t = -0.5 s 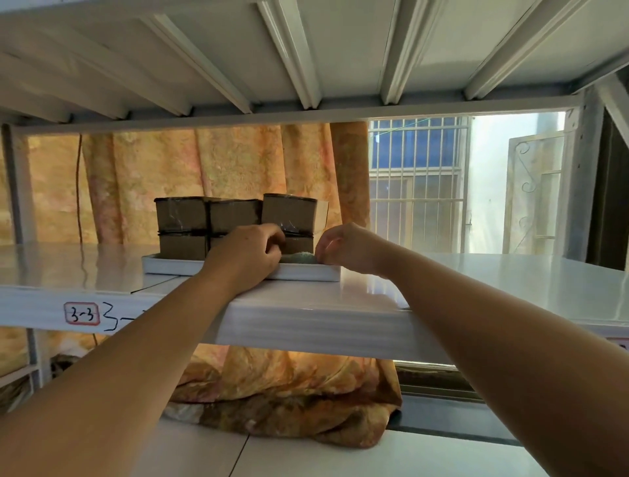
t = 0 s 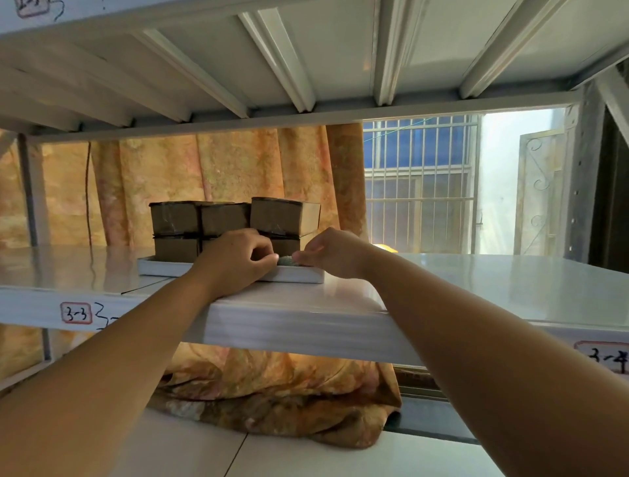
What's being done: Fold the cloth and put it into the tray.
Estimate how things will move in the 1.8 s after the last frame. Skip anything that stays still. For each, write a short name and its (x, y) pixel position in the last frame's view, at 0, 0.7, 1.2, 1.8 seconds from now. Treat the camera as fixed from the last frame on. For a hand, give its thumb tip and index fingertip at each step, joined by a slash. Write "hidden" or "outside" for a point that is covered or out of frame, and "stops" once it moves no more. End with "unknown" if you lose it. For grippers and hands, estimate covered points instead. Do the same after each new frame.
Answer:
left hand: (277, 252)/(270, 266) (275, 250)/(268, 263) (267, 249)/(271, 250) (259, 269)/(251, 242)
right hand: (290, 251)/(314, 269) (292, 256)/(312, 273) (312, 249)/(312, 255) (289, 257)/(308, 253)

